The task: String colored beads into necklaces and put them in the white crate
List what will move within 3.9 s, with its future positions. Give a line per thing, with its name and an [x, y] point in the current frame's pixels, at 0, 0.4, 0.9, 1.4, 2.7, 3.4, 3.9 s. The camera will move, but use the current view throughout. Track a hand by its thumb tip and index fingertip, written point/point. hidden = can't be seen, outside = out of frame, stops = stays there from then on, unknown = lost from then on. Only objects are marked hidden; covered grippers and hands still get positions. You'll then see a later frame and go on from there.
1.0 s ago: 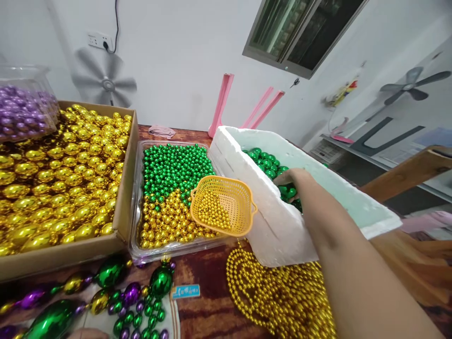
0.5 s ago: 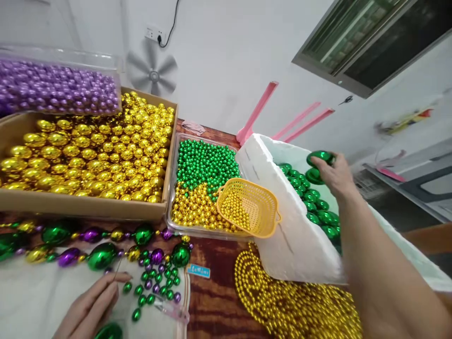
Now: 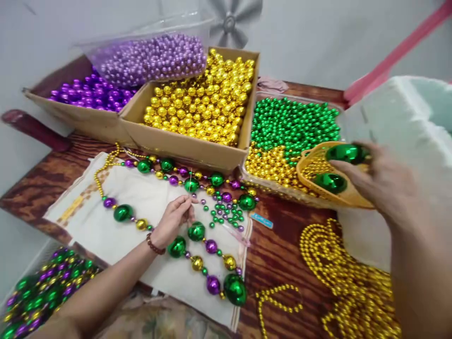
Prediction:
large green oval bead: [346, 153] [176, 203] [181, 202] stops
large green oval bead: [330, 183] [317, 175] stops
long threaded needle: [191, 184] [160, 195] [156, 192] [242, 203] [186, 224] [188, 225] [189, 218]
medium gold bead: hidden hidden hidden hidden [170, 180] [171, 181] [183, 202]
left hand: [195, 200]/[197, 204] [164, 213]/[171, 214] [164, 208]/[172, 205] [191, 115]/[196, 113] [167, 174]/[172, 176] [169, 175]/[171, 177] [180, 204]/[187, 195]
right hand: [331, 160]/[349, 144] [169, 210]/[172, 195] [163, 220]/[157, 215] [225, 225]/[222, 217] [192, 240]/[186, 236] [192, 240]/[186, 235] [191, 233]/[185, 228]

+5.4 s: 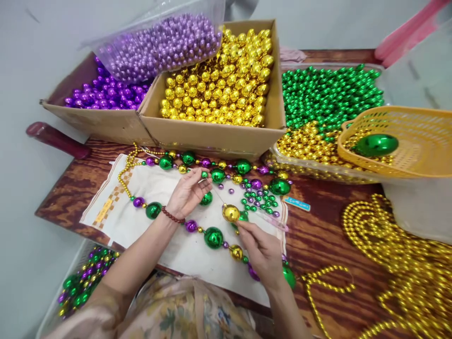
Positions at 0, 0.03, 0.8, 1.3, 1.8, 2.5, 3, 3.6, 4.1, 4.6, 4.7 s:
long threaded needle: [221, 200] [221, 200] [219, 180] [224, 167] [221, 175] [216, 186] [214, 194] [213, 193] [216, 192] [245, 200] [255, 206]
medium gold bead: [231, 214] [231, 214] [234, 202] [236, 194] [233, 200] [229, 208] [224, 211] [223, 210] [220, 203] [240, 212] [246, 217]
small green bead: [205, 175] [205, 175] [224, 189] [227, 178] [225, 185] [222, 195] [217, 197] [215, 197] [216, 192] [227, 193] [229, 194]
medium purple bead: hidden hidden hidden hidden [118, 76] [197, 166] [199, 166] [200, 166] [211, 180] [242, 191] [254, 200]
left hand: [205, 169]/[206, 170] [205, 169]/[205, 170] [206, 176]/[207, 172] [129, 94]/[128, 93] [120, 76]/[119, 69] [197, 163]/[197, 159] [197, 161]/[197, 164] [200, 163]/[199, 160] [212, 182]/[211, 171] [259, 170]/[268, 167] [293, 164]/[300, 165]
right hand: [241, 229]/[233, 225] [241, 229]/[233, 225] [234, 212]/[229, 213] [231, 201]/[227, 203] unknown

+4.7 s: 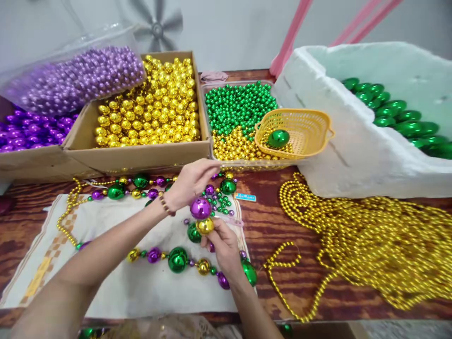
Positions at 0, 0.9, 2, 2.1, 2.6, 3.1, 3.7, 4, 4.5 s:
long threaded needle: [202, 214] [195, 202] [181, 202] [181, 201] [145, 203] [141, 202] [86, 145] [58, 145] [77, 94]
unfinished multicolored bead necklace: [177, 259] [177, 259] [177, 259] [177, 259] [177, 259] [177, 259] [140, 281] [137, 287] [160, 274]
medium gold bead: [205, 225] [206, 217] [197, 213] [197, 210] [171, 219] [170, 238] [170, 238] [170, 238] [168, 235]
small green bead: [178, 209] [198, 206] [182, 203] [183, 202] hidden hidden hidden hidden hidden
medium purple bead: [201, 208] [191, 195] [176, 196] [176, 195] [153, 220] [149, 230] [97, 253] [137, 237] [167, 225]
small gold bead: hidden [171, 172] [158, 184] [158, 187] [152, 214] [149, 222] [100, 243] hidden hidden
left hand: [217, 170]/[224, 169] [169, 167]/[174, 166] [157, 185]/[155, 178] [157, 186]/[157, 183] [143, 191]/[146, 196] [121, 193]/[125, 194] [131, 204]/[135, 200] [169, 216]/[178, 206] [171, 204]/[180, 210]
right hand: [206, 227]/[204, 232] [210, 226]/[208, 231] [195, 220]/[195, 224] [195, 217]/[196, 221] [188, 211]/[187, 213] [155, 210]/[157, 218] [87, 181]/[107, 194] [64, 183]/[92, 197] [77, 125]/[99, 158]

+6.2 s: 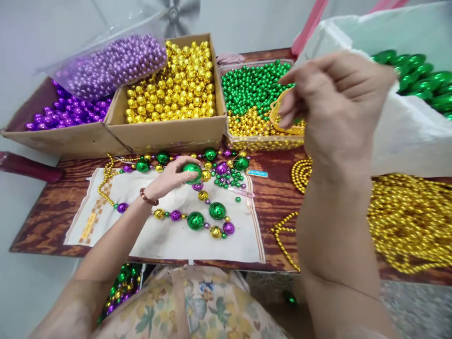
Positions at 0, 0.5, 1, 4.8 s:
large green oval bead: [191, 172] [181, 166] [188, 177] [172, 179]
medium gold bead: [206, 175] hidden hidden [167, 192]
medium purple bead: [222, 169] hidden hidden [139, 190]
left hand: [196, 173]/[199, 165] [183, 150]/[192, 160] [191, 174]/[195, 165] [197, 203]/[198, 189]

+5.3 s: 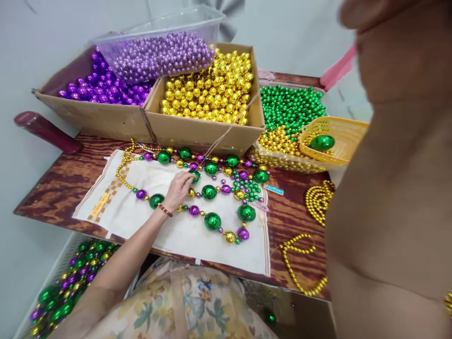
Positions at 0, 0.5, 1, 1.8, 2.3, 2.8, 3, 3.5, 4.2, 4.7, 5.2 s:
large green oval bead: [194, 176] [199, 175] [194, 172] [200, 182] [171, 170] [175, 155] [170, 151] [174, 152] [192, 170] [213, 176] [213, 187]
long threaded needle: hidden [330, 33] [242, 24] [218, 119] [212, 140] [197, 178] [195, 179] [193, 182] [188, 162] [209, 160] [208, 172]
left hand: [194, 179]/[198, 180] [201, 172]/[193, 171] [196, 176]/[191, 168] [204, 183]/[204, 173] [167, 165]/[173, 164] [178, 156]/[175, 146] [164, 144]/[172, 144] [166, 144]/[173, 146] [194, 169]/[191, 159] [207, 170]/[205, 157] [212, 115]/[215, 116]

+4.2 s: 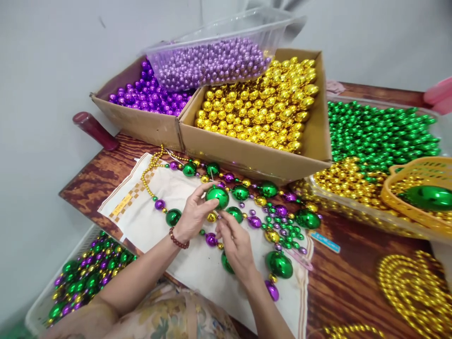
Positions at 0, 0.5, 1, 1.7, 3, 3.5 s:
large green oval bead: [217, 198] [241, 211] [239, 221] [230, 223] [237, 212] [217, 207]
long threaded needle: [214, 185] [239, 186] [236, 201] [217, 203] [226, 200] [207, 186]
small lilac bead: hidden hidden hidden hidden [237, 163] [198, 168]
left hand: [220, 201]/[218, 185] [237, 204]/[236, 186] [252, 134]/[255, 134] [363, 158]/[359, 163] [241, 160]/[242, 159] [197, 165]/[202, 162]
right hand: [221, 223]/[215, 215] [238, 221]/[234, 225] [243, 232]/[239, 240] [241, 236]/[237, 243] [242, 227]/[237, 232] [225, 221]/[222, 228]

